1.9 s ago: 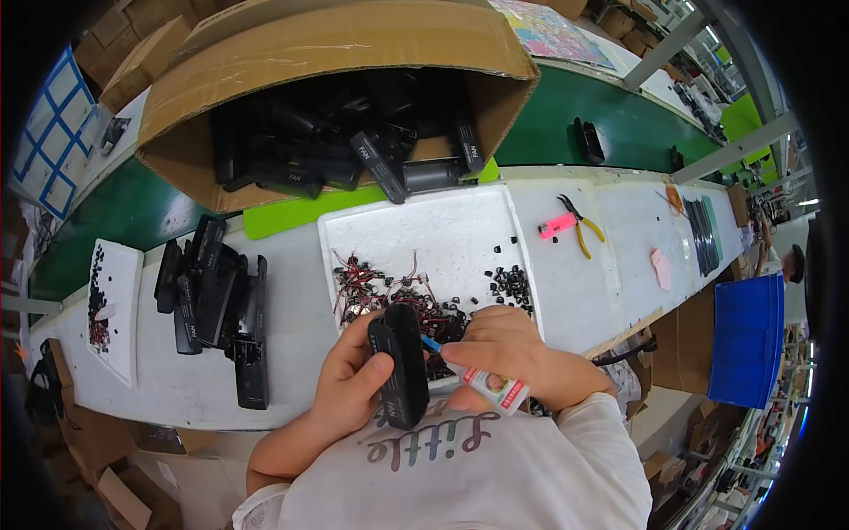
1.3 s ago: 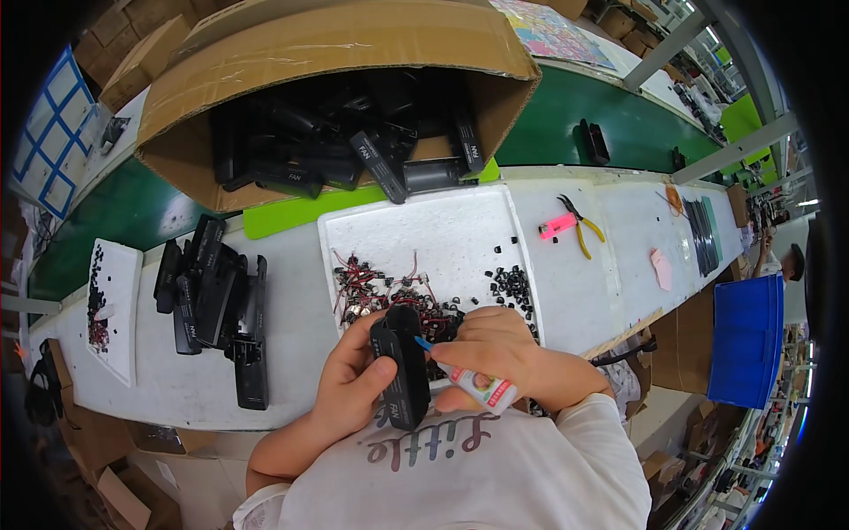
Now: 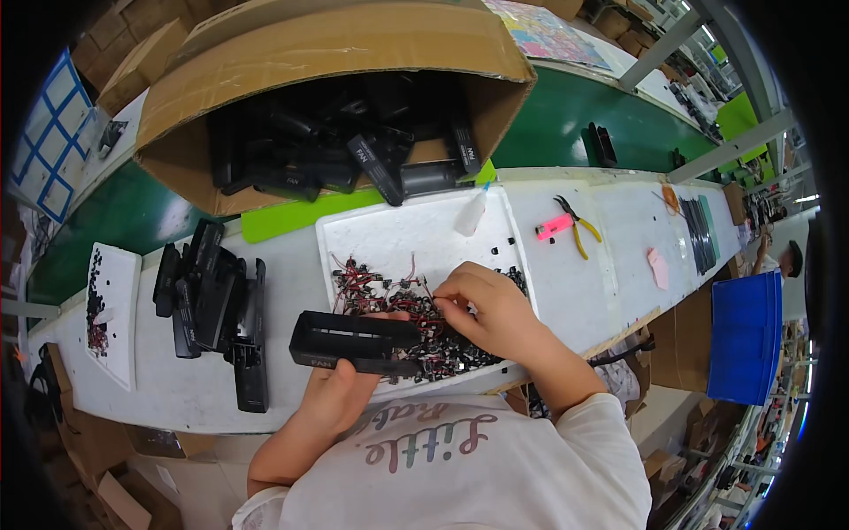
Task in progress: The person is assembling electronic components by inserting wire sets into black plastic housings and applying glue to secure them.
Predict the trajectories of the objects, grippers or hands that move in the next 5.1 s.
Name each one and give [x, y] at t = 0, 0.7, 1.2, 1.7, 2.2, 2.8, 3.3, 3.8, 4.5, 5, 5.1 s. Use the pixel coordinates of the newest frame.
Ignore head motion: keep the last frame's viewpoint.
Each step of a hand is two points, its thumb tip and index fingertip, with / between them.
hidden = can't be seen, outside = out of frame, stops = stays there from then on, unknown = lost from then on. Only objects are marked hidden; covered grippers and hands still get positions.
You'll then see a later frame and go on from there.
black plastic housing: [353, 343] [357, 335] [375, 362] [388, 387] [387, 383] [399, 390] [386, 369] [368, 336] [367, 350] stops
white glue bottle with blue tip: [471, 213] [471, 213] [471, 213] [471, 213] [471, 213] [471, 213] [471, 213] [475, 217] [483, 394] [479, 391] [490, 363]
small component with red and black wires: [431, 295] [402, 321] [418, 341] [418, 333] [417, 337] hidden hidden hidden hidden hidden hidden
left hand: [343, 365]/[384, 309] [319, 334]/[389, 315] [413, 396]/[398, 321] [431, 402]/[412, 333] [429, 399]/[411, 333] [431, 406]/[421, 341] [425, 397]/[413, 334] [343, 326]/[389, 318] [369, 381]/[383, 315] [371, 386]/[384, 315] [368, 389]/[382, 316]
right hand: [444, 310]/[445, 302] [424, 331]/[418, 318] [428, 350]/[429, 338] [422, 356]/[424, 347] [420, 354]/[441, 339] [429, 354]/[436, 338] [429, 351]/[431, 339] [487, 227]/[475, 212] [443, 427]/[449, 374] [442, 423]/[445, 376] [453, 386]/[461, 339]

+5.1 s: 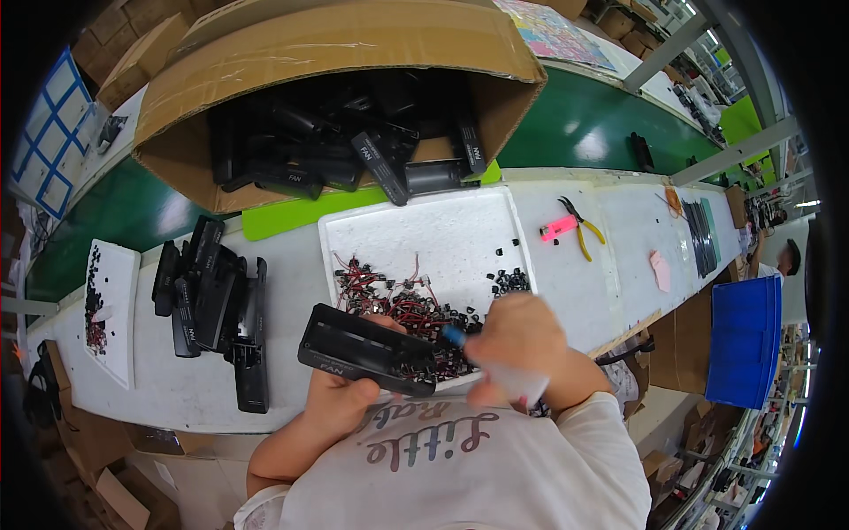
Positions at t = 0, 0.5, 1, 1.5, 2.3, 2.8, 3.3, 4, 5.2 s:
black plastic housing: [367, 351] [351, 341] [353, 335] [370, 332] [385, 337] [395, 343] [394, 341] [394, 335] [397, 333]
white glue bottle with blue tip: [504, 371] [524, 215] [504, 212] stops
small component with red and black wires: hidden hidden hidden [433, 293] [431, 318] [413, 311] hidden hidden hidden
left hand: [373, 390]/[386, 316] [362, 377]/[358, 300] [376, 390]/[337, 293] [307, 345]/[358, 297] [336, 348]/[375, 302] [353, 357]/[386, 307] [377, 365]/[387, 303] [386, 366]/[386, 298] [396, 364]/[394, 299]
right hand: [457, 388]/[467, 341] [514, 215]/[511, 198] [444, 278]/[434, 262] [437, 303]/[437, 292] [445, 321]/[424, 310] [423, 323]/[413, 306] [424, 314]/[435, 314] [418, 318]/[427, 324] [421, 318]/[425, 319]

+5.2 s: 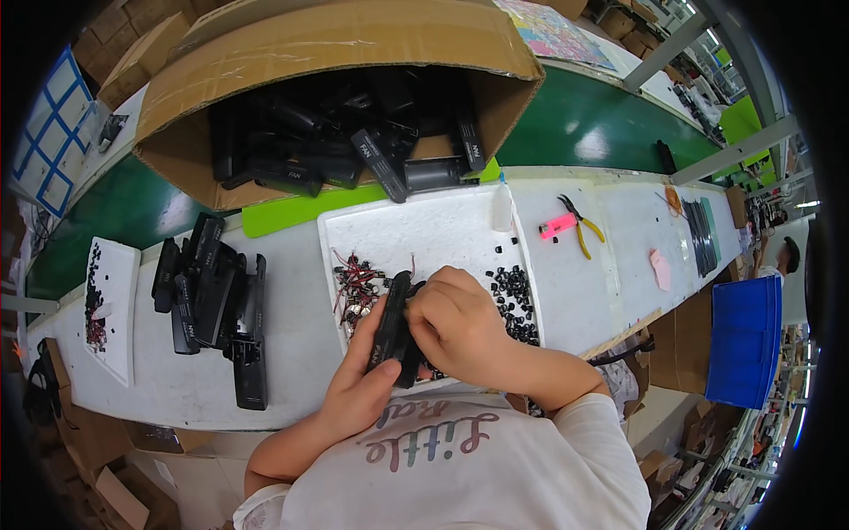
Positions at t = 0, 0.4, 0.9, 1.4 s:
black plastic housing: [394, 331] [398, 323] [444, 277] [535, 130]
left hand: [393, 362]/[391, 297] [378, 340]/[390, 289] [401, 326]/[414, 279] [360, 356]/[386, 328]
right hand: [419, 316]/[422, 317] [423, 314]/[419, 294] [469, 343]/[468, 328] [541, 132]/[542, 126]

